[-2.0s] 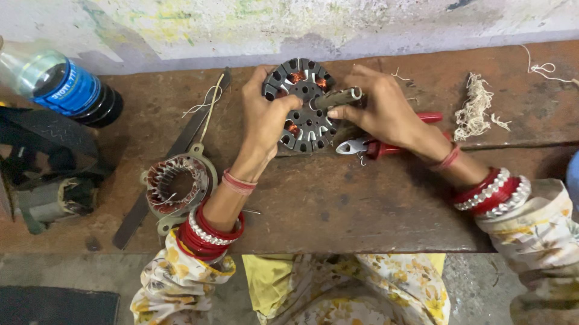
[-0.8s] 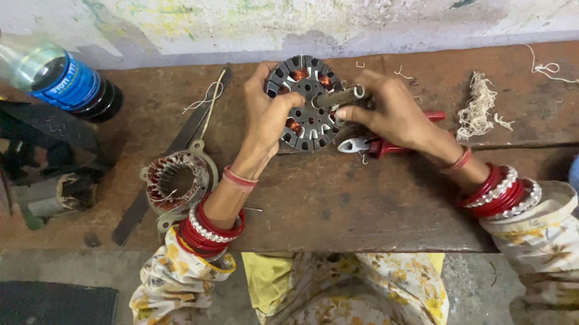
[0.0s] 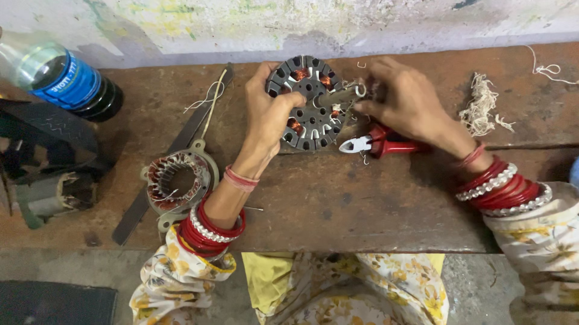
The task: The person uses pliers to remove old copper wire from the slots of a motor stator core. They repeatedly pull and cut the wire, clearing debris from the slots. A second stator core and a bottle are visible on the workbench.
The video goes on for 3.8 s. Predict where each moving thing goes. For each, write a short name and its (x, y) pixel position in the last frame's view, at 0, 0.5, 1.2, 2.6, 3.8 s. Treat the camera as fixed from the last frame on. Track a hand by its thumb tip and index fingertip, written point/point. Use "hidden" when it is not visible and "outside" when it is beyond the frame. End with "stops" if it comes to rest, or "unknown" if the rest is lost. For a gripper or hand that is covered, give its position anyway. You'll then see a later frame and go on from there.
right hand: (353, 103)/(364, 90) (345, 104)/(337, 88) (334, 109)/(335, 101) (342, 111)/(350, 103) (349, 105)/(354, 99)

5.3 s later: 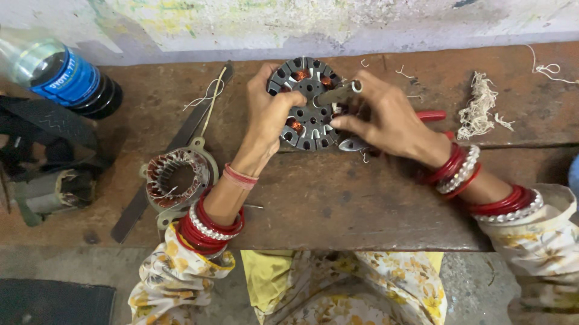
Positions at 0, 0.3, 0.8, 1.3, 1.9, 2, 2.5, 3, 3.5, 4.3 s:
red-handled pliers: (383, 144) (383, 144) (383, 144) (383, 144) (383, 144) (383, 144) (383, 144) (383, 144) (383, 144) (403, 126)
right hand: (329, 124)/(340, 103) (336, 111)/(342, 102) (335, 106)/(338, 98) (357, 105)/(354, 95) (349, 109)/(352, 100) (347, 114)/(347, 102) (348, 111)/(348, 104) (346, 113)/(354, 94) (364, 92)/(363, 79) (428, 134)/(404, 94)

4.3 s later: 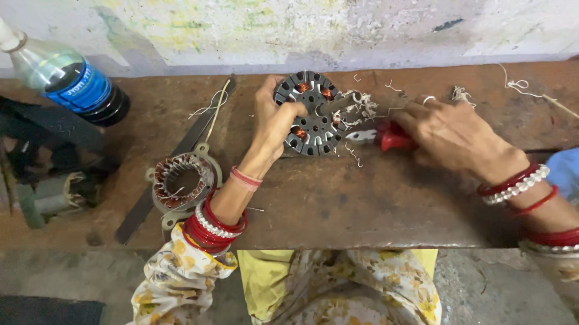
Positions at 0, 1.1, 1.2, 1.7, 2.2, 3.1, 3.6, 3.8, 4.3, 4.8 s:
red-handled pliers: (394, 136) (386, 107) (387, 108) (389, 109) (388, 112) (392, 115) (391, 113) (386, 113) (384, 117) (383, 123)
left hand: (302, 109)/(297, 87) (304, 111)/(299, 87) (304, 112)/(299, 88) (306, 110)/(301, 85) (315, 94)/(303, 87) (312, 98)/(304, 85) (305, 99)/(296, 90) stops
right hand: (417, 145)/(393, 108) (408, 125)/(392, 81) (401, 124)/(393, 81) (407, 102)/(411, 93) (404, 105)/(409, 97) (405, 102)/(403, 92) (413, 118)/(394, 81) (410, 124)/(391, 76) (397, 133)/(392, 90) (390, 121)/(399, 116)

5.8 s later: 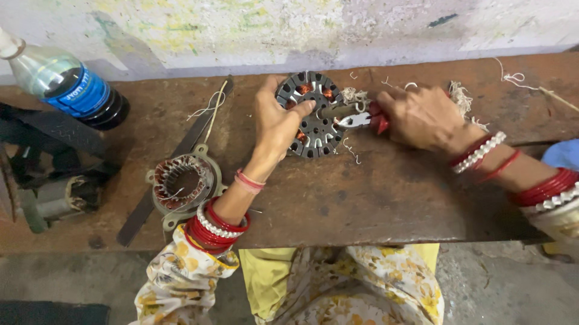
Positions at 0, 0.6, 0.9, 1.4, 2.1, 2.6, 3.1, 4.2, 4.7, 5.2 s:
red-handled pliers: (382, 117) (374, 149) stops
left hand: (311, 104)/(298, 86) (303, 107)/(292, 92) (304, 106)/(292, 91) (305, 107)/(293, 91) (298, 113)/(287, 100) (300, 114)/(290, 98) (306, 110)/(295, 95) stops
right hand: (398, 110)/(394, 104) (374, 166)/(365, 132) (337, 119)/(334, 103) (332, 113)/(334, 105) (337, 118)/(338, 113) (339, 124)/(344, 119) (340, 124)/(340, 114) (340, 124)/(337, 115) (334, 124)/(330, 123) (354, 132)/(350, 125)

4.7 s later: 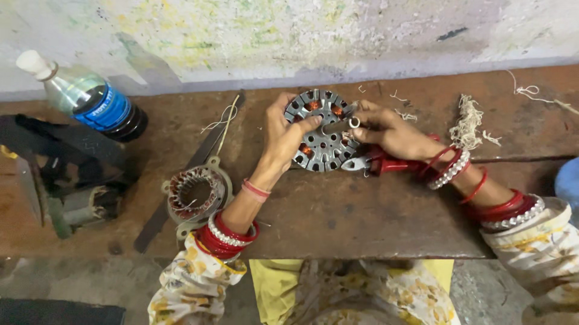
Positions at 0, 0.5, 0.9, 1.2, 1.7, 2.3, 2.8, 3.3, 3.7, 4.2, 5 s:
right hand: (344, 135)/(339, 134) (364, 143)/(360, 136) (358, 144)/(354, 132) (359, 139)/(353, 128) (357, 140)/(351, 130) (356, 144)/(365, 132) (357, 142)/(354, 128) (349, 129)/(352, 111) (345, 134)/(345, 123) (370, 114)/(369, 104) (355, 124)/(370, 124)

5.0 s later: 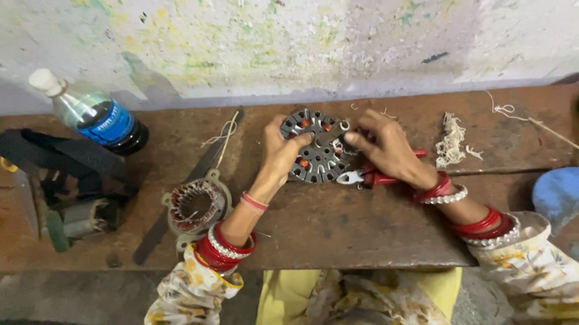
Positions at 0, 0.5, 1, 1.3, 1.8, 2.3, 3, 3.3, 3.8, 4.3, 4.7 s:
round slotted stator core with shaft: (315, 146) (311, 147) (315, 150) (316, 152) (317, 152) (310, 140) (304, 140) stops
red-handled pliers: (375, 175) (375, 175) (375, 175) (377, 175) (380, 175) (395, 145) (374, 138) (371, 141) (370, 142) (371, 141) (373, 138)
left hand: (310, 136)/(301, 122) (309, 138)/(300, 123) (311, 139)/(303, 127) (310, 141)/(303, 130) (310, 141)/(307, 132) (309, 130)/(300, 108) (301, 127)/(290, 109) (300, 127)/(289, 110) (299, 128)/(286, 111) (302, 127)/(286, 107) (305, 126)/(291, 108)
right hand: (348, 139)/(362, 139) (342, 147)/(344, 141) (344, 144)/(344, 144) (370, 187)/(365, 161) (410, 192)/(388, 159) (405, 159)/(403, 134) (395, 146)/(382, 110) (390, 149)/(379, 116) (385, 147)/(385, 131) (385, 139)/(390, 131) (388, 133)/(379, 113)

